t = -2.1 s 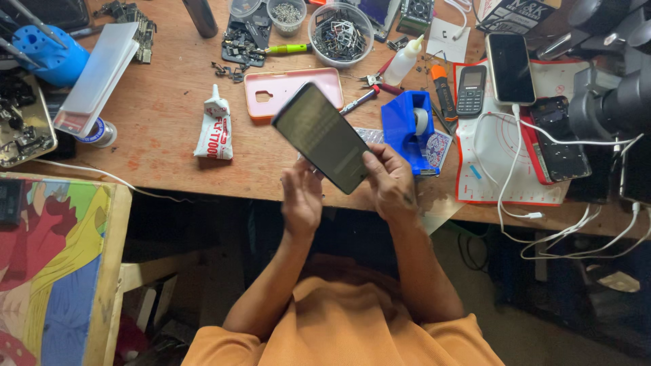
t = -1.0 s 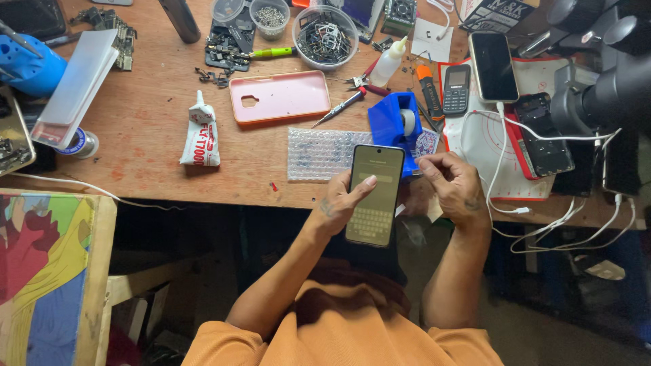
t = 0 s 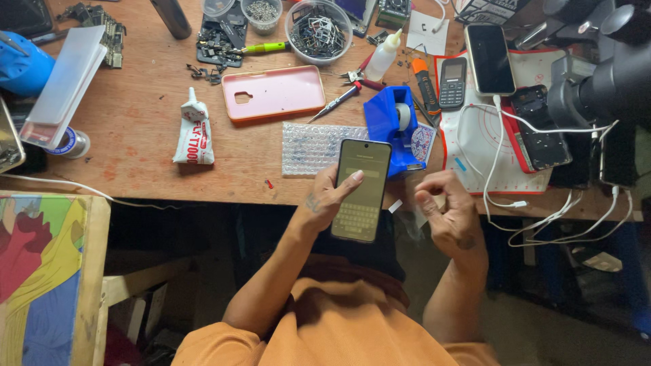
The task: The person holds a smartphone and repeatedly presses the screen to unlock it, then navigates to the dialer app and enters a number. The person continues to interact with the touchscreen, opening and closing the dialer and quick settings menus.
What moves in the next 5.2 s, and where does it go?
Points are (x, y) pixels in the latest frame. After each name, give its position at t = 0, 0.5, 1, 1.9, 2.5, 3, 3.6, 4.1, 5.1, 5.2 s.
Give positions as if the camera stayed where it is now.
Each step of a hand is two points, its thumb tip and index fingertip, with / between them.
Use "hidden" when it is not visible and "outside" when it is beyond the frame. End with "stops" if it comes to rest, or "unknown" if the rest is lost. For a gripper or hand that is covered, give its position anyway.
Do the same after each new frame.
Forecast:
black smartphone: (361, 190) (327, 190) (321, 190) (304, 192) (306, 196) (310, 200) (324, 205) (324, 195) (376, 186) (376, 185)
blue tape dispenser: (393, 129) (393, 129) (393, 129) (393, 129) (393, 129) (393, 129) (393, 129) (393, 129) (393, 129) (409, 124)
bubble wrap sheet: (321, 148) (321, 148) (321, 148) (321, 148) (321, 148) (321, 148) (321, 148) (321, 148) (321, 148) (340, 129)
left hand: (360, 174)/(367, 174) (329, 177)/(333, 171) (324, 177)/(330, 172) (293, 174)/(306, 166) (297, 172)/(311, 166) (306, 176)/(320, 179) (319, 181)/(330, 183) (329, 176)/(329, 174) (378, 171)/(385, 170) (377, 170)/(385, 169)
right hand: (419, 192)/(422, 190) (363, 173)/(366, 168) (355, 167)/(362, 162) (348, 146)/(338, 138) (333, 154)/(330, 158) (337, 160)/(334, 164) (335, 169)/(328, 165) (334, 157)/(343, 164) (424, 166)/(425, 161) (425, 172)/(427, 168)

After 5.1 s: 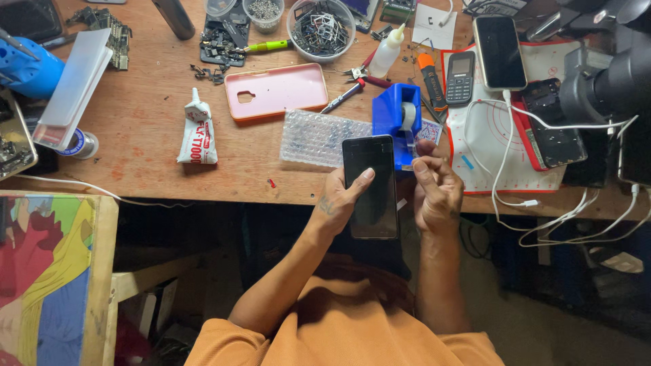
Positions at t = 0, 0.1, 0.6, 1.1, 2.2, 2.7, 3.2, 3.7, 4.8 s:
black smartphone: (370, 187) (369, 187) (364, 187) (335, 192) (329, 195) (323, 196) (324, 204) (329, 213) (314, 178)
left hand: (371, 172)/(379, 171) (370, 171)/(379, 170) (364, 170)/(371, 169) (349, 193)/(342, 164) (344, 194)/(336, 167) (344, 198)/(335, 171) (342, 211)/(336, 187) (333, 219)/(350, 183) (301, 175)/(306, 155)
right hand: (418, 165)/(419, 161) (419, 172)/(421, 168) (420, 183)/(420, 179) (370, 204)/(376, 203) (358, 204)/(364, 200) (355, 197)/(360, 196) (351, 210)/(355, 207) (342, 218)/(349, 209) (351, 205)/(348, 190)

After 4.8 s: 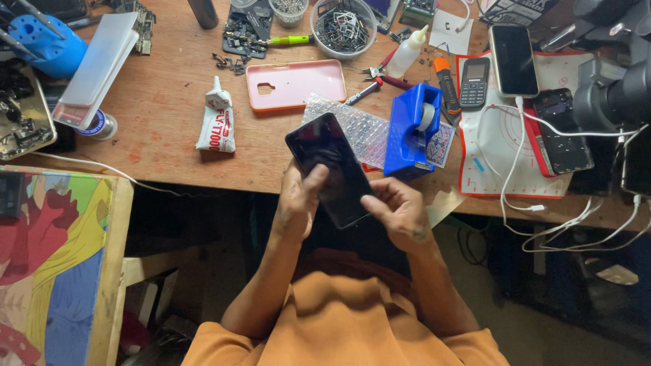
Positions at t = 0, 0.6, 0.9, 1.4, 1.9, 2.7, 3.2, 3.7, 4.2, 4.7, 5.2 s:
black smartphone: (332, 171) (369, 205) (373, 177) (374, 173) (354, 177) (339, 187) (334, 185) (331, 194) (338, 197) (339, 202) (334, 185)
left hand: (321, 166)/(325, 147) (376, 212)/(379, 203) (381, 179)/(382, 178) (382, 174)/(383, 174) (363, 174)/(365, 171) (336, 172)/(349, 178) (327, 168)/(340, 176) (346, 200)/(345, 169) (349, 207)/(351, 172) (340, 199)/(357, 191) (336, 180)/(342, 173)
right hand: (365, 200)/(363, 185) (429, 164)/(440, 144) (424, 156)/(418, 158) (418, 182)/(417, 183) (413, 195)/(415, 198) (361, 191)/(374, 189) (353, 189)/(368, 189) (359, 203)/(363, 201) (356, 205)/(360, 206) (351, 196)/(360, 198) (356, 189)/(352, 182)

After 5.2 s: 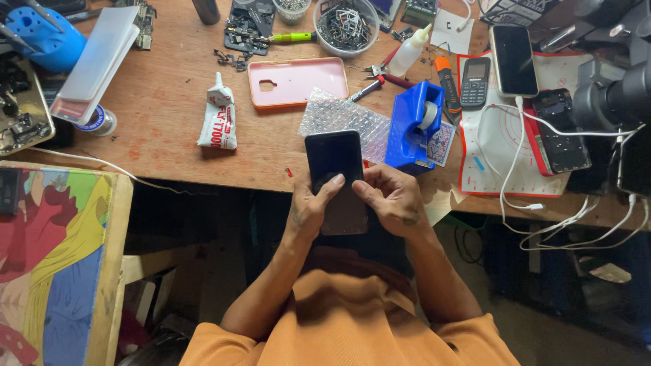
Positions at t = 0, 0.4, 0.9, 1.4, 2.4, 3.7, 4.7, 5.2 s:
black smartphone: (338, 182) (337, 195) (364, 197) (381, 194) (363, 214) (358, 227) (377, 180) (400, 179)
left hand: (341, 177)/(347, 170) (348, 169)/(353, 166) (380, 174)/(385, 171) (396, 170)/(395, 164) (384, 200)/(382, 191) (387, 222)/(378, 198) (307, 170)/(332, 161) (371, 168)/(395, 173)
right hand: (360, 187)/(357, 180) (357, 196)/(355, 189) (436, 164)/(434, 155) (426, 182)/(425, 180) (395, 203)/(407, 199) (391, 219)/(395, 216) (408, 193)/(426, 153) (400, 156)/(424, 103)

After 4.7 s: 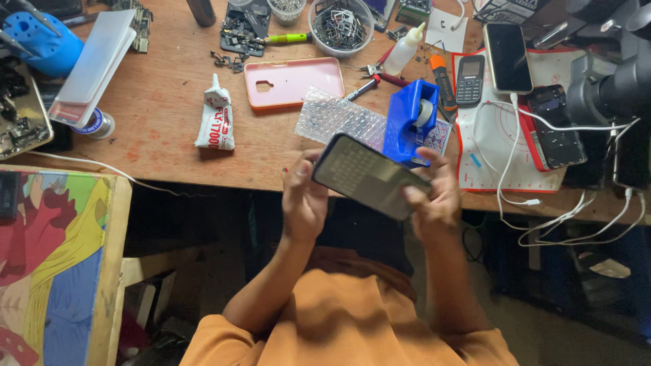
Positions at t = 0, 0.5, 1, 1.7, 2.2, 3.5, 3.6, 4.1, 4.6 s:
black smartphone: (372, 176) (395, 174) (383, 156) (381, 153) (378, 153) (363, 142) (363, 142) (361, 143) (353, 152)
left hand: (303, 166)/(328, 157) (366, 164)/(391, 170) (354, 153)/(381, 164) (360, 148)/(384, 156) (357, 146)/(382, 150) (315, 140)/(350, 132) (316, 141)/(353, 134) (321, 141)/(340, 159) (359, 163)/(361, 145)
right hand: (404, 189)/(420, 149) (395, 151)/(418, 99) (464, 141)/(454, 125) (421, 155)/(422, 152) (416, 179)/(418, 170) (383, 202)/(390, 197) (380, 202)/(389, 193) (370, 196)/(386, 195) (371, 204)/(378, 204)

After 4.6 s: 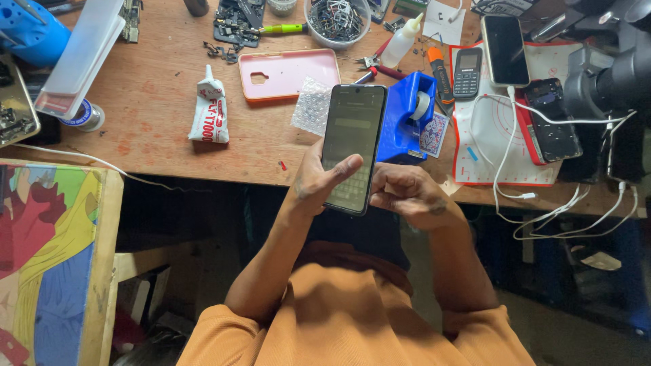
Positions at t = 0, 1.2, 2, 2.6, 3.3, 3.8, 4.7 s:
black smartphone: (352, 148) (329, 127) (323, 111) (332, 120) stops
left hand: (359, 159)/(360, 140) (313, 136)/(326, 120) (264, 125)/(310, 97) (274, 128)/(321, 106) (273, 128)/(319, 111) (275, 128)/(319, 110) (281, 131)/(320, 109)
right hand: (371, 201)/(377, 201) (362, 173)/(359, 163) (369, 144)/(352, 147) (344, 157)/(342, 150) (335, 177)/(334, 126) (343, 183)/(335, 124) (355, 141)/(341, 135)

